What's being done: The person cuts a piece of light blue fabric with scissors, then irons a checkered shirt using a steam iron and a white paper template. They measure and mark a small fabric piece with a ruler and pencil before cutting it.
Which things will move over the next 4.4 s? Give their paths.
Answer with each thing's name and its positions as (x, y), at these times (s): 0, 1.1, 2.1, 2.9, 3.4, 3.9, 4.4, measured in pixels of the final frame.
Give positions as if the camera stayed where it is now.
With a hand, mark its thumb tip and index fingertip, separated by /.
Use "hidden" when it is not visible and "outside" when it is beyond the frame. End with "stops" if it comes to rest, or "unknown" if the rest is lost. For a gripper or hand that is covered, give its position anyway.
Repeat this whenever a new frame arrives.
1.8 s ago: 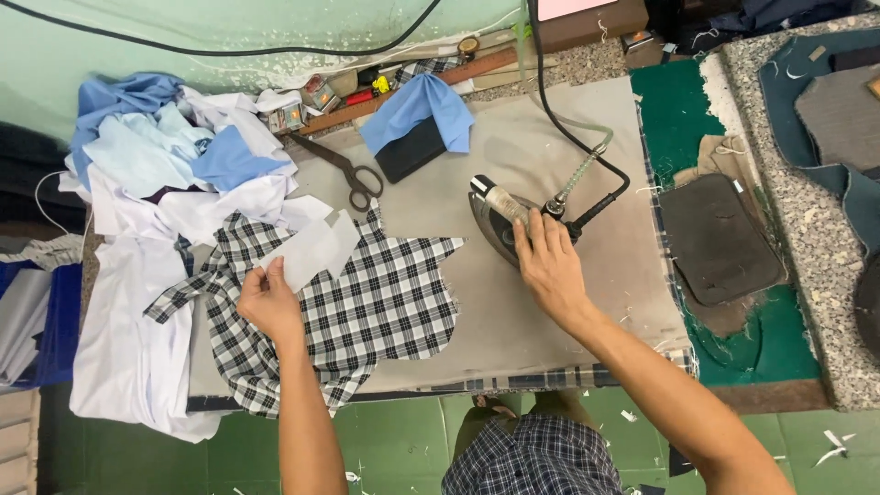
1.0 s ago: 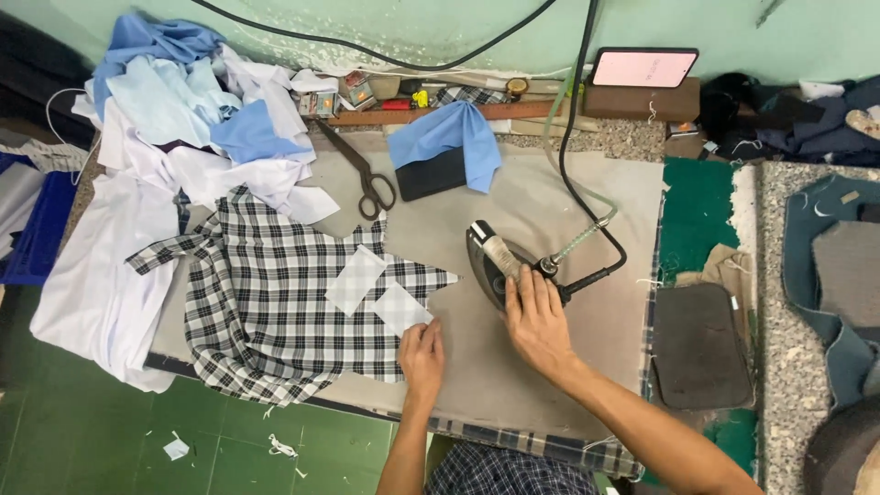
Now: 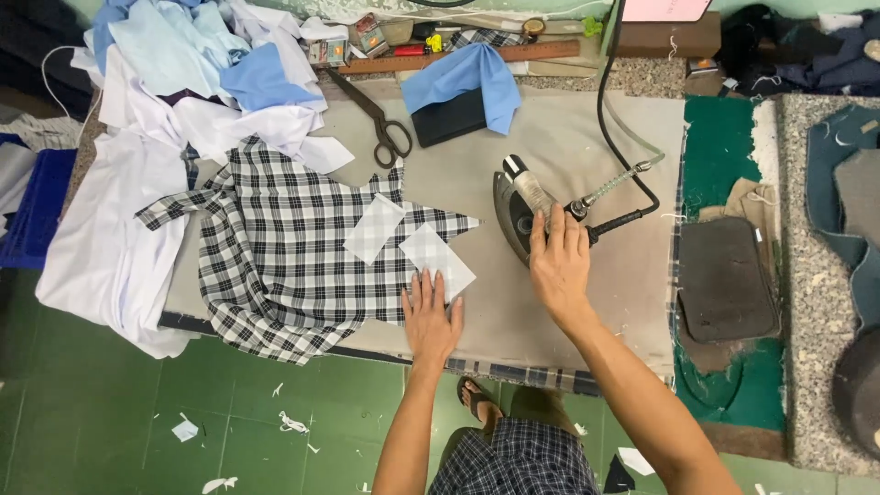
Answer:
white rectangular interfacing piece: (374, 228) (374, 228) (374, 228) (374, 228) (374, 228) (375, 222) (390, 203)
steam iron: (529, 206) (526, 233) (517, 210) (531, 213) (531, 213) (523, 221) (533, 257)
left hand: (462, 298)/(440, 275) (458, 294)/(444, 261) (453, 287)/(440, 254) (450, 279)/(436, 247) (450, 280)/(436, 249) (390, 244)/(377, 230) (361, 203)/(368, 193)
right hand: (540, 231)/(540, 213) (513, 215)/(532, 210) (506, 200)/(514, 168) (651, 35)/outside (667, 135)/(673, 117) (511, 215)/(532, 203) (539, 238)/(572, 235)

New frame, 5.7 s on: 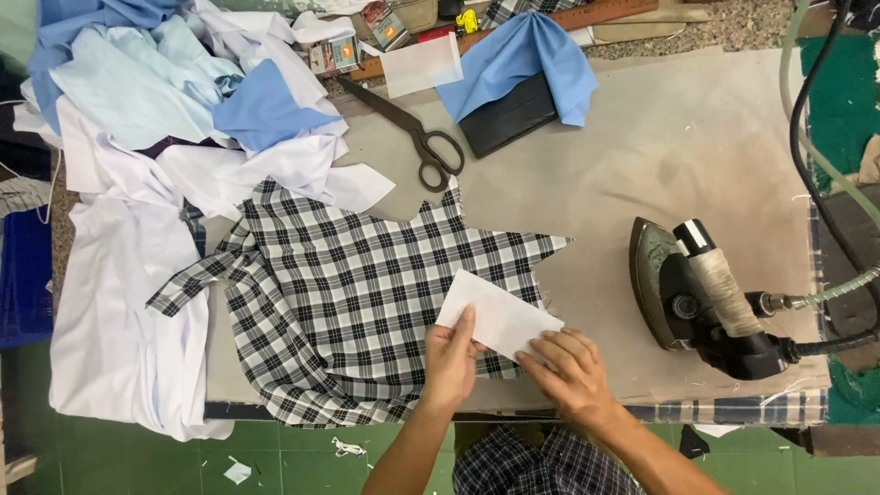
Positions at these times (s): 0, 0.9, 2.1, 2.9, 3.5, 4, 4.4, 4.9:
white rectangular interfacing piece: (500, 318) (461, 271) stops
steam iron: (701, 296) (701, 296) (476, 286) (454, 294) (469, 274) (476, 268) (474, 286) (459, 306)
dark rectangular pressing block: (509, 117) (509, 117) (509, 117) (509, 117) (509, 117) (522, 109) (346, 252) (354, 295)
left hand: (469, 312)/(486, 308) (456, 296)/(433, 273) (446, 325)/(418, 283) (424, 307)/(392, 278) (471, 177)/(463, 173) (507, 143)/(518, 94) (365, 286)/(333, 258) (381, 304)/(343, 288)
right hand: (523, 362)/(523, 352) (660, 319)/(708, 294) (482, 287)/(495, 253) (440, 287)/(469, 279) (435, 288)/(461, 270) (436, 288)/(450, 261) (440, 295)/(455, 268) (447, 299)/(476, 282)

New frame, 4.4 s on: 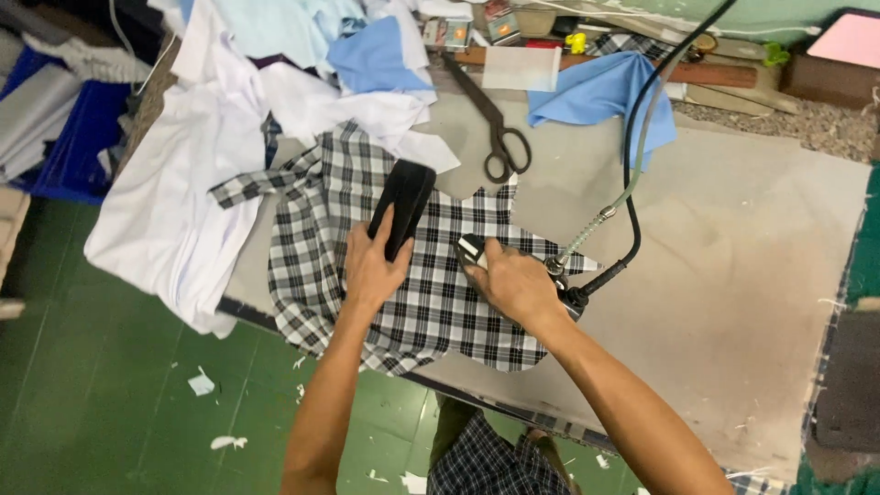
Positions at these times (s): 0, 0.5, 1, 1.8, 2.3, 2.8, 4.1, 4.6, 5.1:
steam iron: (512, 269) (505, 281) (490, 261) (494, 279) (492, 265) (525, 294) (554, 299) (757, 332) (765, 333)
dark rectangular pressing block: (403, 206) (391, 249) (390, 248) (389, 251) (392, 250) (390, 246) (393, 249) (590, 303) (662, 251)
left hand: (408, 242)/(390, 207) (412, 265)/(384, 239) (410, 265)/(383, 240) (405, 263)/(383, 242) (404, 262)/(386, 241) (401, 260)/(386, 240) (417, 266)/(387, 241) (587, 330)/(606, 304) (587, 289)/(573, 251)
right hand: (472, 272)/(492, 255) (476, 278)/(506, 273) (457, 248)/(488, 242) (462, 260)/(493, 264) (456, 251)/(483, 251) (496, 281)/(523, 286) (518, 284)/(542, 292) (767, 296)/(801, 300) (685, 312)/(711, 286)

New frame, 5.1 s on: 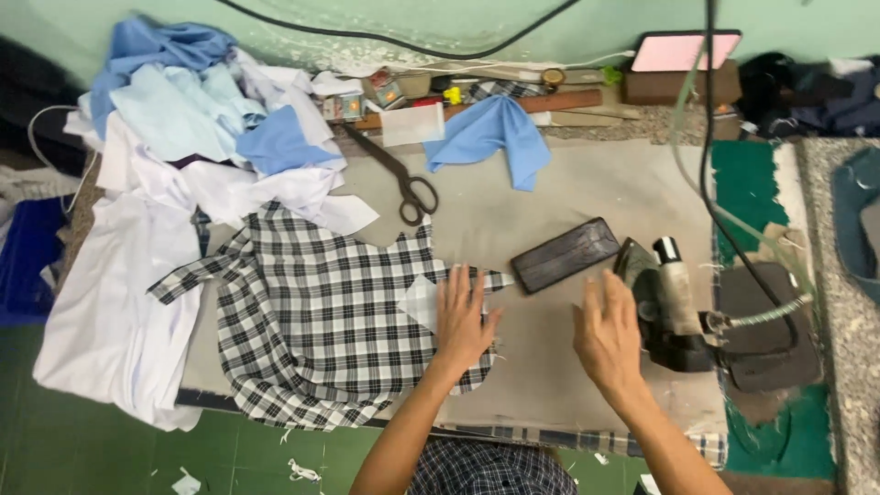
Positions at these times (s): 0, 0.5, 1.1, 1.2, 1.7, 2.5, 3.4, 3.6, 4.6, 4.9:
large tailor scissors: (399, 172) (393, 164) (491, 289) (534, 336) (533, 382) (514, 350) (465, 320) (460, 319) (512, 409) (488, 392)
left hand: (501, 304)/(484, 273) (430, 301)/(402, 279) (436, 306)/(403, 280) (436, 316)/(402, 291) (496, 357)/(464, 341) (495, 361)/(486, 343) (488, 360)/(481, 350) (491, 360)/(481, 349) (472, 393)/(458, 380) (472, 394)/(458, 381)
right hand: (581, 305)/(590, 279) (428, 219)/(417, 178) (509, 329)/(506, 311) (562, 379)/(557, 358) (575, 398)/(568, 422) (546, 386)/(549, 379) (490, 345)/(497, 343) (490, 347)/(500, 352) (555, 443)/(556, 449) (525, 427)/(526, 425)

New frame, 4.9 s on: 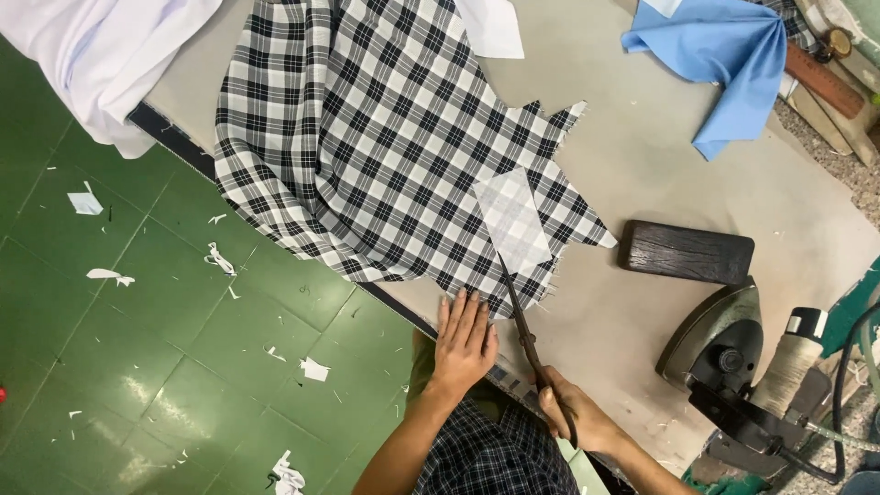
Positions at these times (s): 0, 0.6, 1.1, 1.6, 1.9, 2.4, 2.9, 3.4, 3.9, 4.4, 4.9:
black and white checkered fabric: (382, 144) (382, 144) (382, 144) (367, 122) (366, 97) stops
large tailor scissors: (531, 344) (515, 298) (509, 275) (566, 336) (535, 319) (415, 218) (422, 204) (416, 243) (463, 296) (459, 295) (485, 337)
left hand: (493, 326)/(487, 305) (491, 325)/(488, 304) (493, 323)/(489, 305) (447, 264)/(455, 247) (446, 121)/(464, 91) (464, 144)/(492, 121) (461, 147)/(487, 122) (465, 150)/(495, 116) (482, 266)/(521, 232) (482, 266)/(520, 232) (484, 267)/(525, 227)
right hand: (540, 395)/(523, 384) (524, 349)/(508, 338) (514, 306)/(512, 323) (582, 388)/(548, 373) (529, 369)/(504, 358) (379, 253)/(360, 229) (384, 201)/(367, 208) (368, 264)/(336, 261) (429, 310)/(393, 295) (422, 303)/(401, 294) (439, 344)/(446, 338)

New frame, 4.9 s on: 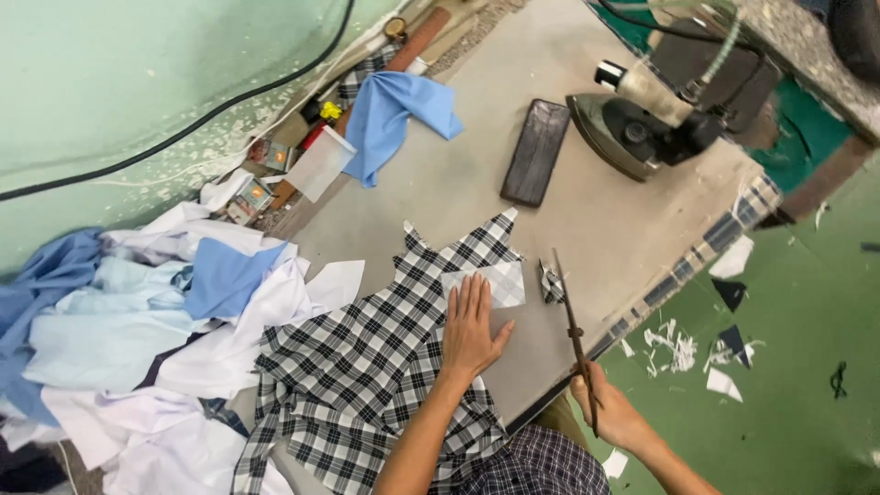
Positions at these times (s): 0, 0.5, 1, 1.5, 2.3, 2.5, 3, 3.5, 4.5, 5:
black and white checkered fabric: (371, 371) (348, 397) (398, 405) (473, 382) (426, 403) outside (120, 228) stops
white rectangular interfacing piece: (490, 285) (490, 285) (490, 285) (490, 285) (490, 285) (490, 285) (490, 285) (483, 294) (485, 310) (485, 310)
large tailor scissors: (575, 336) (472, 225) (421, 201) stops
small checkered fabric scrap: (551, 283) (551, 283) (551, 283) (551, 283) (551, 283) (551, 283) (545, 278) (543, 223) (490, 288) (490, 288)
wooden ruler: (351, 117) (351, 117) (351, 117) (351, 117) (351, 117) (351, 117) (351, 117) (351, 117) (389, 119) (393, 108)
light blue fabric piece: (393, 110) (393, 110) (393, 110) (393, 110) (393, 110) (393, 110) (393, 110) (393, 110) (403, 135) (414, 89)
left hand: (514, 321)/(486, 279) (422, 394)/(361, 388) (450, 426)/(428, 425) (423, 397)/(402, 376) (412, 423)/(383, 398) outside (342, 320)/(329, 299) (519, 317)/(481, 299) (387, 254)/(364, 246) (395, 255)/(376, 249)
right hand: (574, 378)/(576, 360) (492, 260)/(500, 233) (444, 334)/(418, 305) (540, 373)/(519, 373) (507, 430)/(506, 384) (526, 397)/(526, 363) (550, 277)/(559, 253) (548, 227)/(554, 224) (373, 125)/(367, 115) (402, 106)/(400, 109)

